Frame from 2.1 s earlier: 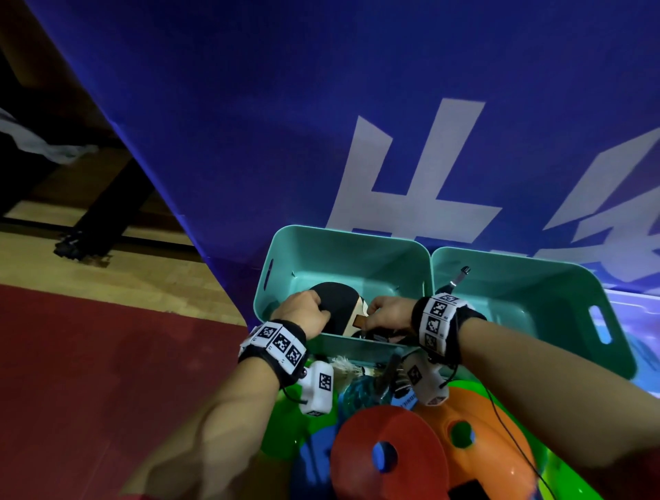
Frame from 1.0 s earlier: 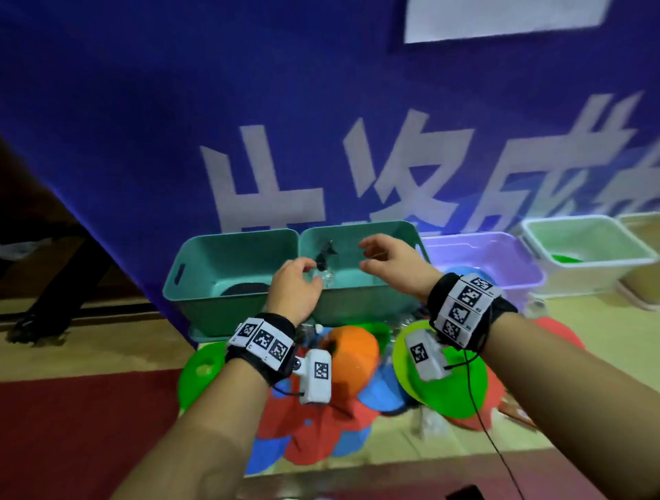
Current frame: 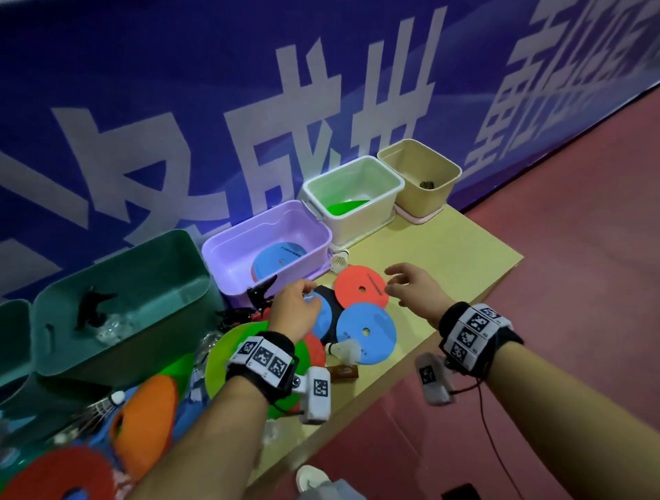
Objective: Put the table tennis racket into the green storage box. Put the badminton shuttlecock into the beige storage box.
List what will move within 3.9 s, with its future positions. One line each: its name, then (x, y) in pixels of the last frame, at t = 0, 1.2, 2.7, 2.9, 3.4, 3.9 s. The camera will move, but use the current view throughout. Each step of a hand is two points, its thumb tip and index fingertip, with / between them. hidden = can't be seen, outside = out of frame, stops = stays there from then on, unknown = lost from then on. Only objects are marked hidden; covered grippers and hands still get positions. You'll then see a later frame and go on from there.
blue and red flat discs: (366, 332) (366, 332) (365, 302) (365, 299) (370, 296) (373, 299)
white feather shuttlecock: (345, 352) (345, 352) (359, 343) (360, 348) (365, 341) (366, 335)
left hand: (318, 296)/(317, 287) (338, 328)/(331, 325) (340, 339)/(334, 339) (344, 337)/(335, 349) (359, 328)/(351, 340) (354, 325)/(354, 326)
right hand: (388, 287)/(385, 274) (377, 300)/(367, 298) (376, 274)/(370, 276) (377, 272)/(371, 274) (384, 270)/(379, 270) (391, 278)/(384, 273)

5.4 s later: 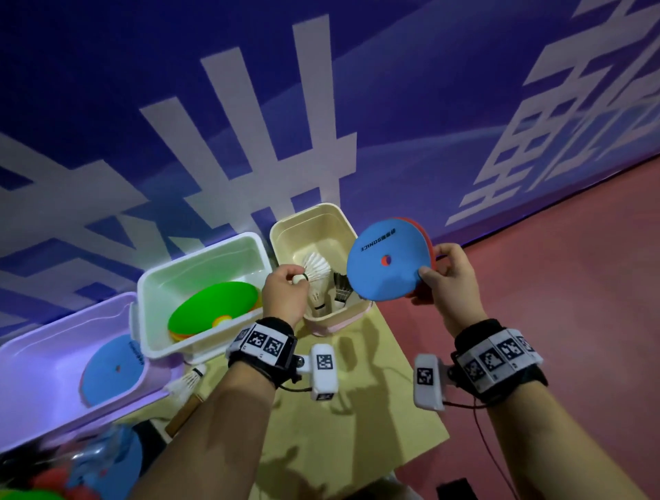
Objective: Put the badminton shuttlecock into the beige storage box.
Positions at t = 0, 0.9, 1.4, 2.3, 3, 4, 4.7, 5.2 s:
blue and red flat discs: (388, 260) (365, 250) (214, 287) (75, 352) (95, 368) (116, 368) stops
white feather shuttlecock: (313, 270) hidden hidden (326, 261) stops
black and red table tennis racket: (153, 438) (153, 438) (153, 438) (153, 438) (153, 438) (153, 438) (155, 461) (157, 470)
left hand: (307, 283)/(309, 272) (323, 272)/(315, 255) (160, 329)/(155, 303) outside outside (55, 429)/(65, 409) outside/(94, 483) outside/(91, 487)
right hand: (424, 270)/(430, 255) (400, 256)/(406, 243) (233, 292)/(226, 267) (65, 370)/(55, 345) (61, 389)/(77, 355) (139, 383)/(128, 378) (179, 433)/(169, 424) (183, 433)/(179, 431)

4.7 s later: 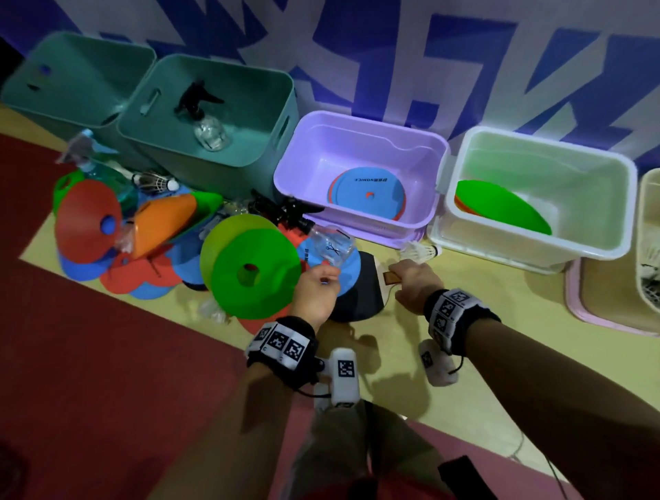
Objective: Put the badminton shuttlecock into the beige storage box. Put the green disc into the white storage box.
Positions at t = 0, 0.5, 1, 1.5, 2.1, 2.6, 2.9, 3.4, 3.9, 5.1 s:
black and red table tennis racket: (362, 290) (360, 297) (389, 289) (459, 311) (492, 333) (520, 335) (559, 352) outside outside outside
white feather shuttlecock: (418, 253) (418, 253) (418, 253) (418, 253) (451, 263) (447, 271) (475, 266) (657, 270) outside hidden
left hand: (334, 280)/(340, 272) (332, 282)/(338, 273) (374, 274)/(380, 265) (441, 279)/(452, 270) (490, 278)/(478, 263) (469, 287)/(464, 287) (494, 288)/(488, 286) outside outside (628, 252)/(642, 238)
right hand: (403, 288)/(390, 272) (404, 289)/(396, 285) (433, 276)/(428, 273) (517, 310)/(509, 304) (559, 347)/(549, 333) (596, 376)/(592, 362) (642, 419)/(640, 412) outside outside outside

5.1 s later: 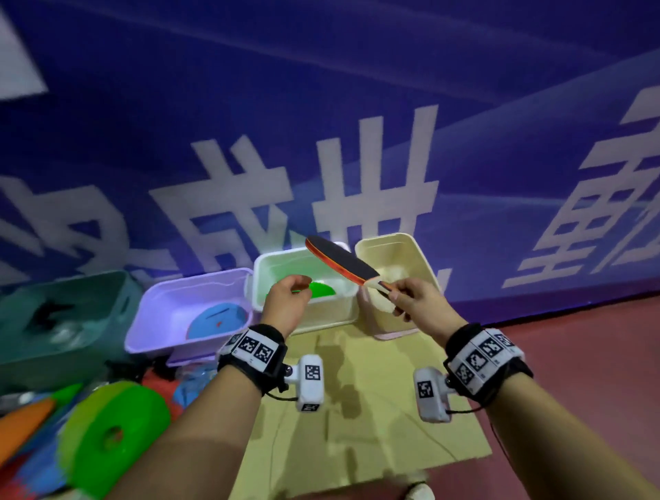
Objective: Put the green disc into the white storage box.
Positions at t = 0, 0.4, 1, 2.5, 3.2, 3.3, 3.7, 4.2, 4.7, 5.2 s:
black and red table tennis racket: (344, 263) (87, 365) outside outside outside outside outside outside stops
left hand: (308, 291)/(312, 282) (14, 425)/(21, 410) outside outside outside outside outside outside outside outside
right hand: (392, 293)/(388, 297) (154, 391)/(155, 393) outside outside outside outside outside outside outside outside

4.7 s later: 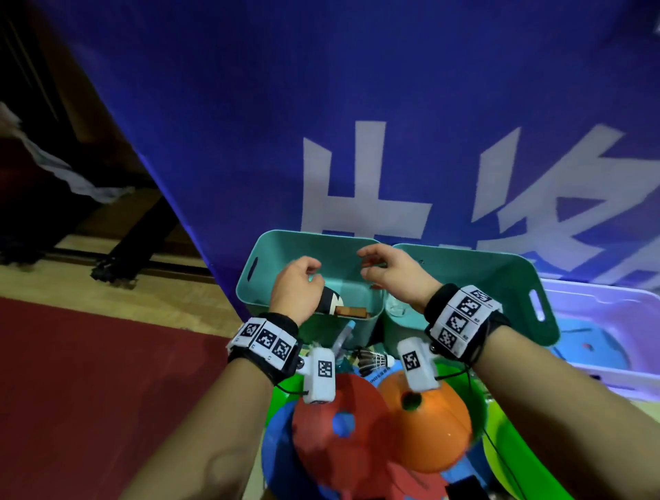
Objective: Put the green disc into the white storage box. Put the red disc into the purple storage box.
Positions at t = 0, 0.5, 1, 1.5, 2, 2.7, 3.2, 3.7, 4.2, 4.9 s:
green cone disc: (536, 459) (536, 459) (536, 459) (536, 459) (538, 456) (538, 456) (641, 396) outside (654, 373) outside
clear spray bottle with black trigger: hidden hidden (596, 405) (596, 405) (596, 405) (596, 405) (597, 409) (598, 413) (582, 415) (586, 396)
left hand: (317, 275)/(321, 264) (501, 380)/(502, 365) outside (584, 455)/(581, 441) (541, 455)/(531, 441) (555, 482)/(537, 464) (613, 419)/(618, 412) (633, 423)/(626, 403) (633, 410)/(590, 392) (627, 380)/(590, 377)
right hand: (362, 272)/(357, 255) (597, 393)/(592, 371) outside outside (609, 449)/(596, 418) (597, 440)/(614, 443) outside outside outside outside

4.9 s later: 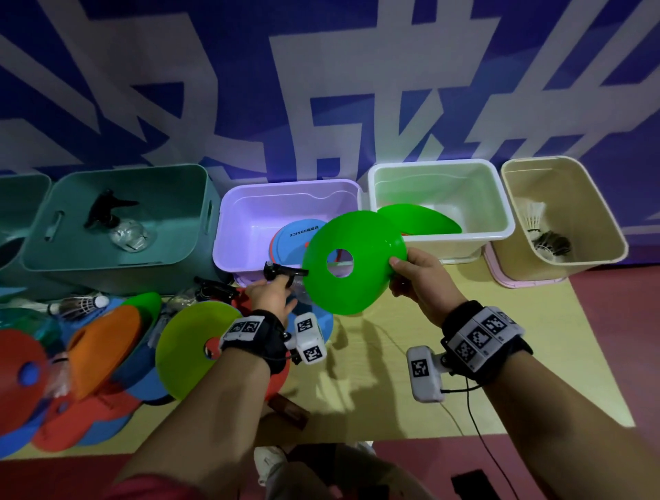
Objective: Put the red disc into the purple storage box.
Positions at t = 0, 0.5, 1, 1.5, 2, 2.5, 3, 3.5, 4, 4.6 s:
green cone disc: (352, 262) (373, 236) (440, 205) (422, 211) (432, 220) stops
clear spray bottle with black trigger: (296, 292) (319, 290) (372, 252) (366, 232) (351, 233) (273, 224) (153, 226) (123, 219) (148, 221) (152, 224)
left hand: (291, 274)/(279, 276) (305, 265)/(297, 265) (375, 224)/(363, 222) (370, 206)/(348, 209) (345, 202)/(330, 204) (245, 196)/(232, 200) (86, 190)/(87, 199) (62, 189)/(72, 189) (113, 209)/(114, 201) (127, 213)/(128, 203)
right hand: (392, 262)/(384, 264) (421, 244)/(421, 248) (505, 227)/(500, 217) (442, 231)/(439, 218) (414, 236)/(413, 216) (301, 169)/(294, 152) (125, 176)/(107, 168) (95, 175)/(83, 171) (120, 190)/(115, 189) (115, 198)/(117, 197)

